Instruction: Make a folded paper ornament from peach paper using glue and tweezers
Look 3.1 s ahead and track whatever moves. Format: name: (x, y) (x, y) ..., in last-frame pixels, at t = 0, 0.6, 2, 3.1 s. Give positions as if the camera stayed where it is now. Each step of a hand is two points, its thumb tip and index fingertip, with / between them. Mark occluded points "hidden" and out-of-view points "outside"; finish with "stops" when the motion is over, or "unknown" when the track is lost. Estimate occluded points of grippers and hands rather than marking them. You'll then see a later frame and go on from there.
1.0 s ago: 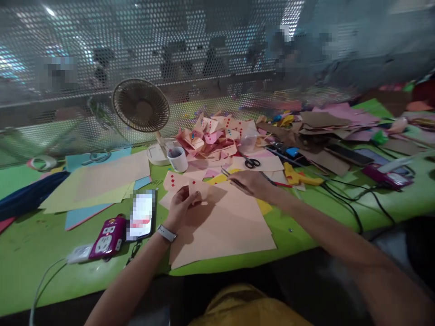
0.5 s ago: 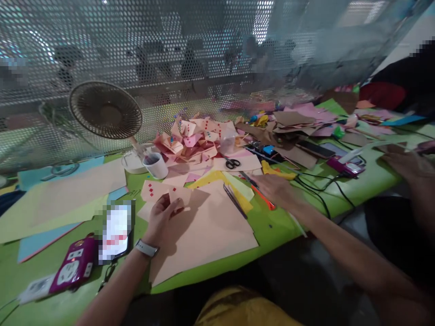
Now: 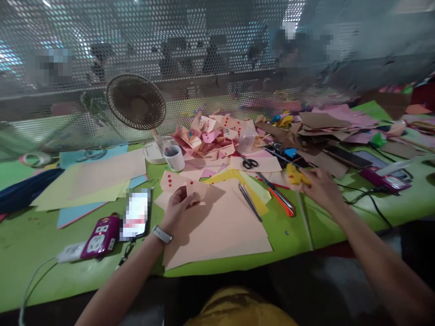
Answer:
yellow hot glue gun: (295, 177) (228, 174) (216, 188) (216, 189)
right hand: (305, 183)/(301, 172) (222, 184)/(223, 184) (213, 195)/(218, 195) (213, 196)/(221, 196)

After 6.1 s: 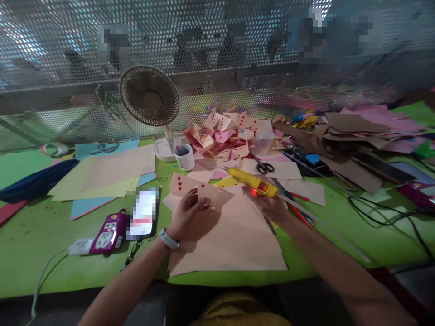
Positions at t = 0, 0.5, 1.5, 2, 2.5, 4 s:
yellow hot glue gun: (254, 183) (311, 184) (318, 191) stops
metal tweezers: (270, 224) (270, 224) (268, 214) (258, 198) (221, 187) (239, 169)
small folded peach paper with red diamonds: (206, 193) (206, 191) (201, 191) (192, 187) (194, 187) (199, 187)
left hand: (207, 198)/(206, 193) (208, 199)/(206, 190) (204, 197)/(201, 188) (194, 191)/(191, 184) (196, 192)/(193, 184) (200, 192)/(200, 186)
right hand: (245, 189)/(246, 184) (312, 191)/(310, 176) (263, 219)/(273, 221) (269, 196)/(267, 191) (224, 183)/(228, 184) (228, 168)/(231, 173)

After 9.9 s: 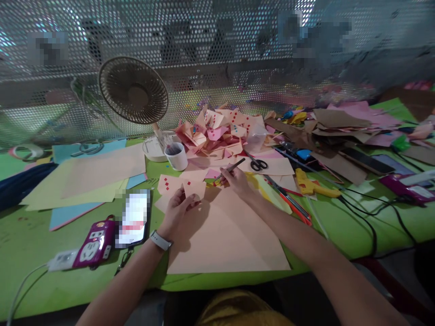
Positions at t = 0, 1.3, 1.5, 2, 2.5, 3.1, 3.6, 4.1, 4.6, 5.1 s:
right hand: (221, 169)/(224, 173) (220, 169)/(224, 173) (220, 169)/(223, 173) (222, 167)/(225, 172) (221, 167)/(224, 172) (225, 163)/(227, 170) (224, 164)/(227, 171) (222, 165)/(225, 171) (221, 164)/(224, 171) (225, 161)/(228, 170)

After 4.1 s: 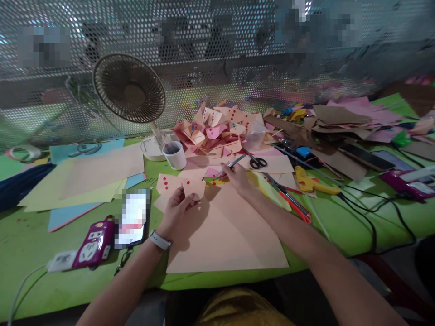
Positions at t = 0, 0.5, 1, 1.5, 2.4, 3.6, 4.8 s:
metal tweezers: (232, 164) (232, 164) (234, 165) (218, 176) (219, 177) (221, 177) (217, 194)
left hand: (195, 193)/(193, 187) (196, 194)/(194, 187) (195, 194)/(194, 187) (201, 196)/(199, 193) (203, 198)/(200, 192) (198, 195)/(199, 198) (199, 195)/(199, 196)
right hand: (221, 163)/(224, 170) (220, 163)/(223, 169) (224, 159)/(227, 168) (210, 171)/(211, 182) (211, 172)/(211, 183) (212, 172)/(211, 181) (203, 189)/(201, 187)

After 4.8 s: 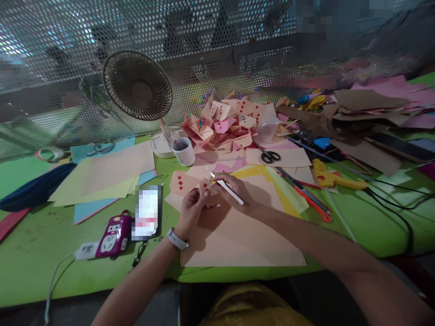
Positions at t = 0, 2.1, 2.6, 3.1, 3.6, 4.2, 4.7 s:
yellow hot glue gun: (331, 177) (361, 166) (233, 187) (227, 194) (226, 195) (227, 196) (231, 194)
metal tweezers: (228, 189) (250, 184) stops
small folded peach paper with red diamonds: (208, 189) (205, 185) (201, 183) (205, 183) stops
tiny red paper diamond: (207, 189) (202, 182) (198, 181) (202, 182) stops
right hand: (213, 185)/(211, 182) (349, 175)/(352, 165) (231, 194)/(234, 193) (224, 202)/(225, 199) (222, 203)/(224, 199) (223, 204)/(224, 200) (227, 202)/(228, 198)

